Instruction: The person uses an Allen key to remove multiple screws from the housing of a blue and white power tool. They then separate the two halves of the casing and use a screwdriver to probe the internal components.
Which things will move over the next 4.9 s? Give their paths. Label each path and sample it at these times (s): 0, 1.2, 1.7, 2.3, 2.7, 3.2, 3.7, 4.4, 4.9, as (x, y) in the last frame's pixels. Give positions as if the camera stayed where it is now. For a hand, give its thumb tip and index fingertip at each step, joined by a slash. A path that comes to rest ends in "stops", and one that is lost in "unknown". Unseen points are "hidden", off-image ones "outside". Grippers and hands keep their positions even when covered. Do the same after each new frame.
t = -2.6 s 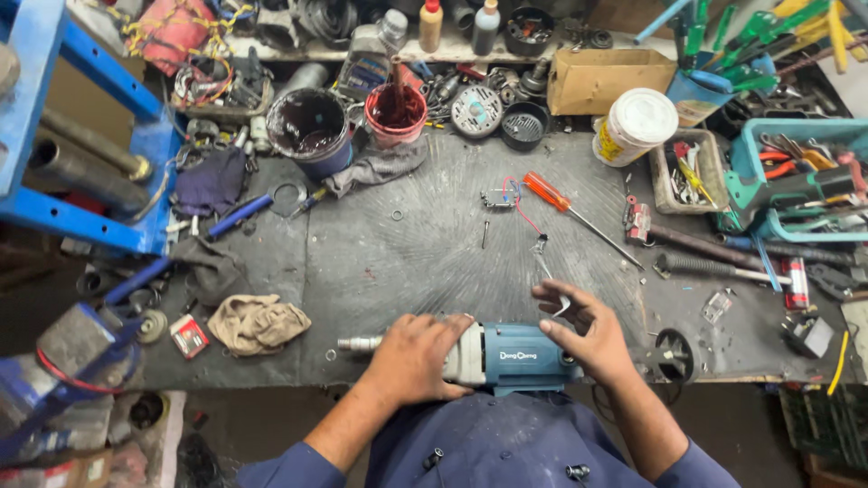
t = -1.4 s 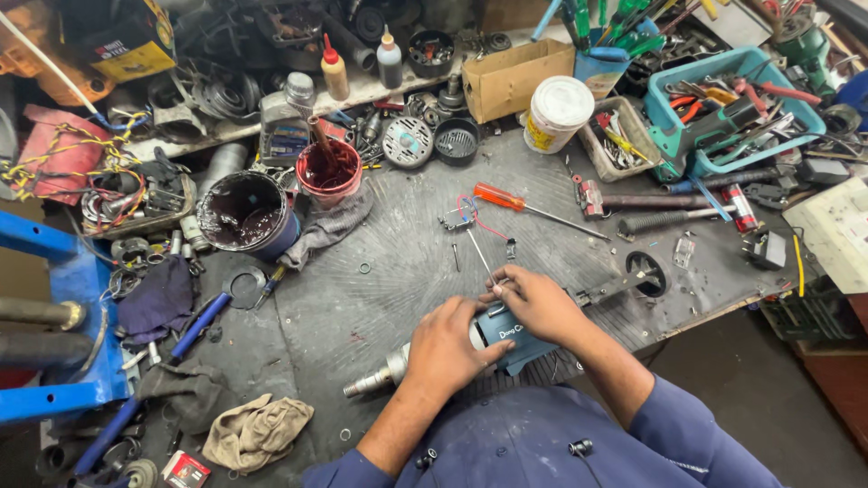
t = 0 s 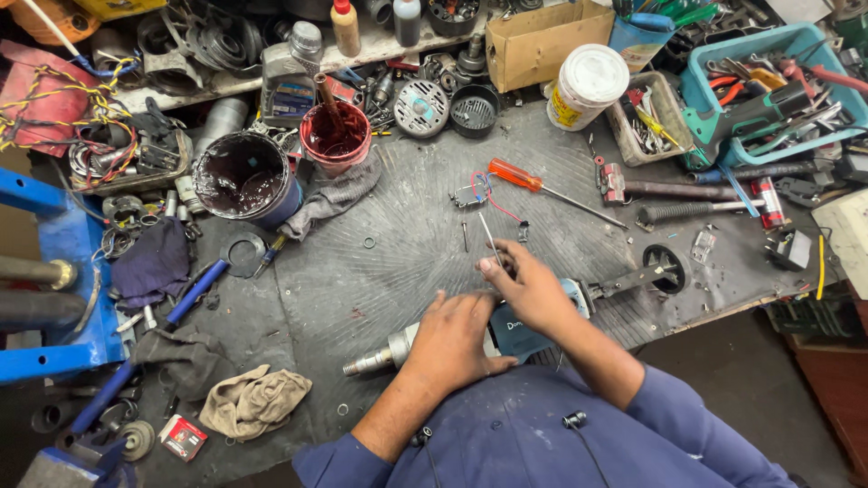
silver Allen key: (490, 240) (539, 282) (507, 290) (501, 292) (537, 279) (542, 275) (541, 271) (540, 276) (536, 267)
left hand: (512, 368)/(492, 295) (505, 362)/(480, 284) (500, 363)/(478, 287) (495, 364)/(475, 285) (529, 292)/(515, 286) (523, 290)/(517, 285) (522, 287)/(514, 284) (525, 289)/(514, 289) (518, 283)/(510, 280)
right hand: (486, 268)/(489, 245) (554, 295)/(535, 281) (529, 292)/(528, 284) (520, 292)/(516, 285) (539, 279)/(533, 264) (564, 282)/(559, 267) (564, 265)/(572, 247) (548, 258)/(567, 273) (555, 258)/(556, 286)

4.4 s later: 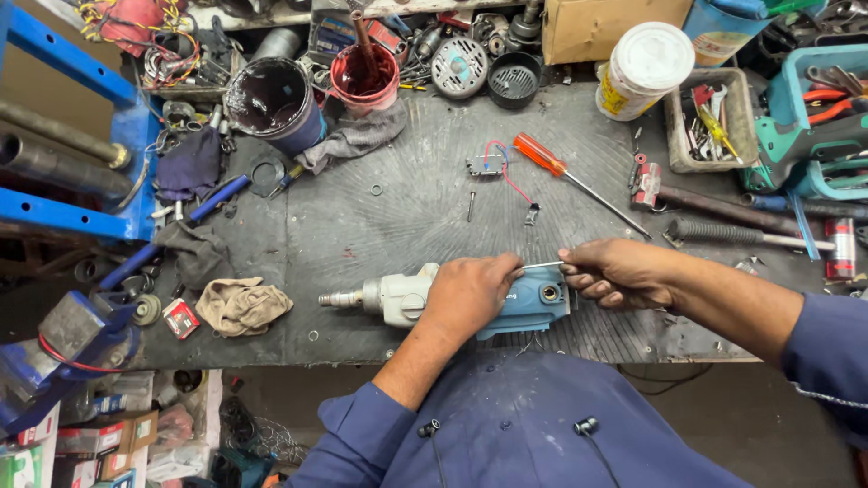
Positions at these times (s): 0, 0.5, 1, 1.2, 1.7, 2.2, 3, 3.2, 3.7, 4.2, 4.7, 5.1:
right hand: (558, 252)/(573, 271) (565, 252)/(560, 282) (563, 273)/(566, 253) (564, 241)/(578, 270) (563, 256)/(575, 268) (572, 253)/(571, 266) (563, 254)/(565, 271) (577, 280)/(564, 263) (572, 262)/(574, 253) (561, 255)/(570, 277) (572, 265)/(573, 254) (576, 271)/(566, 251)

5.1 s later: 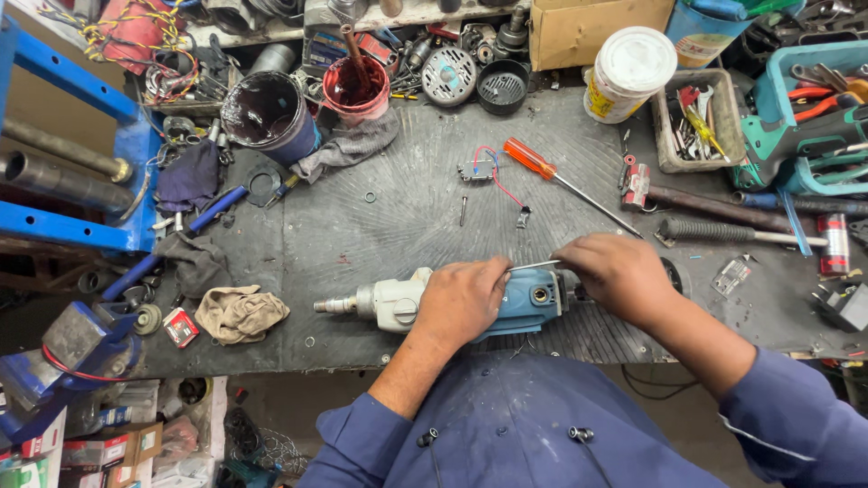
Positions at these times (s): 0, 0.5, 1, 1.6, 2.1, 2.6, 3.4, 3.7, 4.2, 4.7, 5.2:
silver Allen key: (534, 264) (533, 264) (536, 262) (535, 262) (536, 265) (538, 263) (535, 265) (535, 263) (533, 264) (546, 261) (553, 253)
left hand: (508, 275)/(503, 267) (506, 276)/(503, 272) (504, 274)/(499, 271) (507, 273)/(500, 268) (508, 274)/(501, 272) (508, 274)/(498, 269) (508, 277)/(505, 270) (506, 275)/(506, 265) (506, 273)/(500, 269) (526, 270)/(530, 261) (531, 257)/(531, 249)
right hand: (569, 273)/(558, 253) (550, 257)/(555, 275) (565, 249)/(558, 262) (563, 264)/(563, 261) (562, 261)/(566, 255) (565, 270)/(567, 251) (557, 257)/(560, 264) (568, 269)/(560, 260) (565, 264)/(563, 255) (564, 263)/(565, 260) (569, 270)/(568, 235)

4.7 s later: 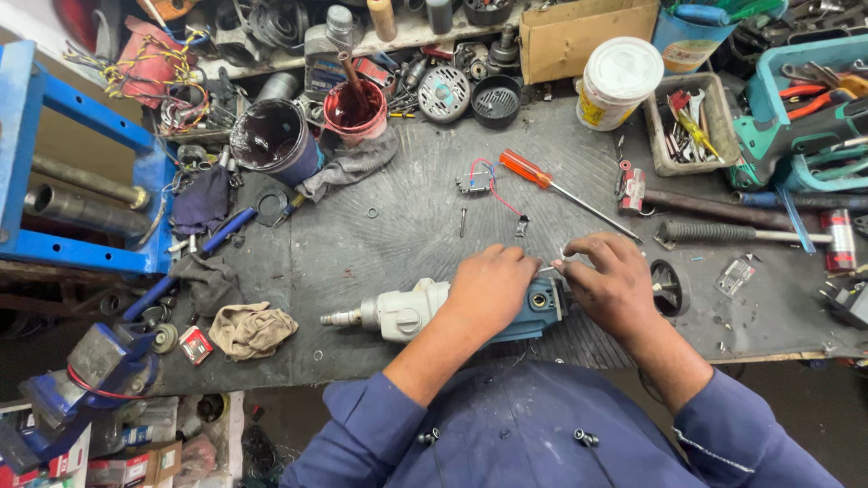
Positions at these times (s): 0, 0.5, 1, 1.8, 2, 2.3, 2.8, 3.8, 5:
blue and white power tool: (483, 306) (483, 307) (484, 306) (486, 309) (488, 309) (492, 305) (497, 307) stops
silver Allen key: (547, 268) (553, 260) (547, 254) (553, 262) (558, 270) (551, 267) (525, 273) (565, 253) (559, 247)
left hand: (528, 278)/(532, 269) (532, 265)/(532, 257) (536, 263)/(532, 261) (538, 263)/(537, 262) (541, 278)/(534, 270) (548, 275)/(540, 257) (492, 282)/(492, 276) (497, 284)/(504, 276) (475, 230)/(469, 226)
right hand: (565, 270)/(565, 266) (571, 276)/(568, 242) (561, 266)/(558, 253) (565, 260)/(571, 249) (573, 253)/(596, 230) (560, 253)/(570, 244) (554, 270)/(557, 256) (585, 247)/(589, 237) (582, 245)/(586, 237)

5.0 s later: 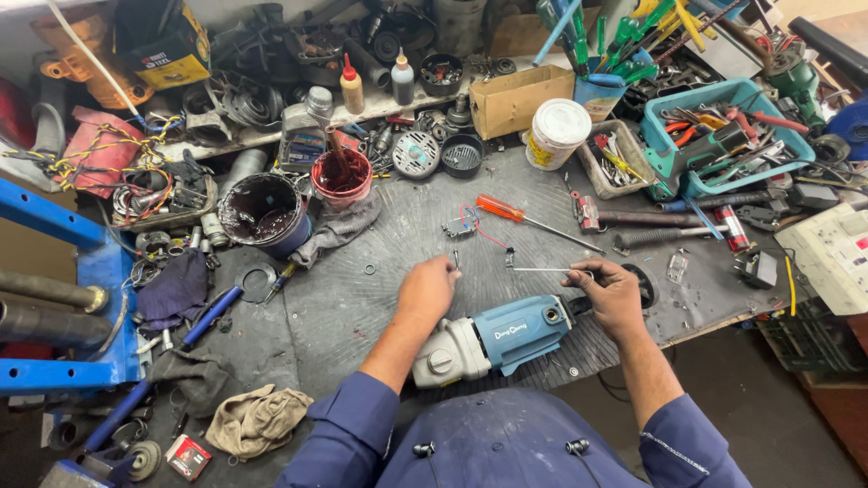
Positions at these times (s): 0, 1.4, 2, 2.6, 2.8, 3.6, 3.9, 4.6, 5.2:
blue and white power tool: (496, 339) (481, 301) (478, 323) (489, 322) stops
silver Allen key: (544, 270) (525, 233) (551, 263) (583, 300) (555, 302) (532, 284) (515, 267) hidden hidden
left hand: (461, 270)/(453, 268) (434, 339)/(451, 283) (457, 363)/(462, 290) (493, 365)/(488, 276) (497, 363)/(494, 285) (510, 349)/(502, 328) (510, 350)/(499, 327) (506, 359)/(495, 289) (499, 370)/(481, 287)
right hand: (563, 264)/(563, 257) (538, 223)/(539, 220) (549, 289)/(548, 252) (614, 257)/(556, 275) (566, 258)/(536, 278) (547, 245)/(524, 257) (532, 242)/(510, 252) (527, 250)/(504, 263) (507, 240)/(491, 255)

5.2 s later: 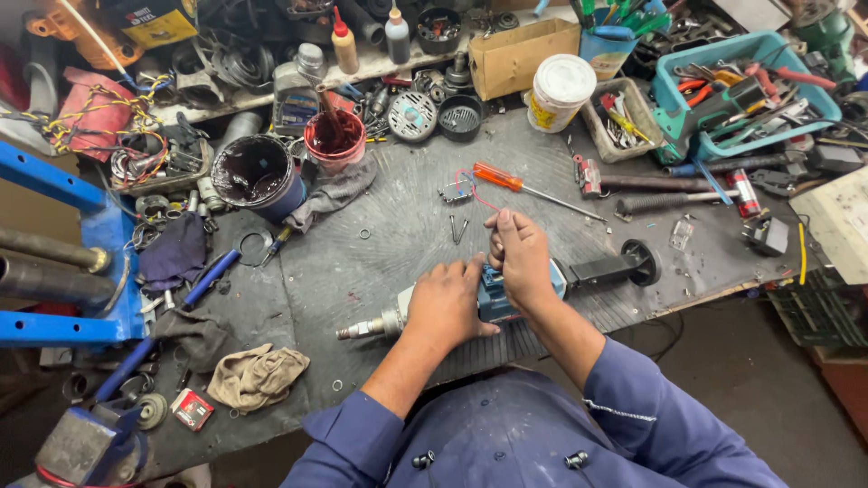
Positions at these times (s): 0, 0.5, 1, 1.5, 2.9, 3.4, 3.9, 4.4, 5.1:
silver Allen key: hidden hidden (517, 358) (511, 361) (542, 288) (545, 290) (559, 285) (564, 281) (553, 283)
left hand: (493, 335)/(477, 253) (489, 326)/(464, 250) (484, 332)/(469, 256) (484, 333)/(469, 255) (519, 301)/(510, 288) (526, 301)/(518, 290) (555, 294)/(546, 286) (547, 291)/(547, 282) (540, 293)/(545, 281)
right hand: (502, 204)/(487, 219) (519, 319)/(514, 326) (531, 359)/(501, 362) (524, 368)/(515, 358) (535, 293)/(543, 273) (580, 295)/(560, 283) (571, 278)/(573, 302) (576, 287)/(573, 280) (559, 280)/(568, 308)

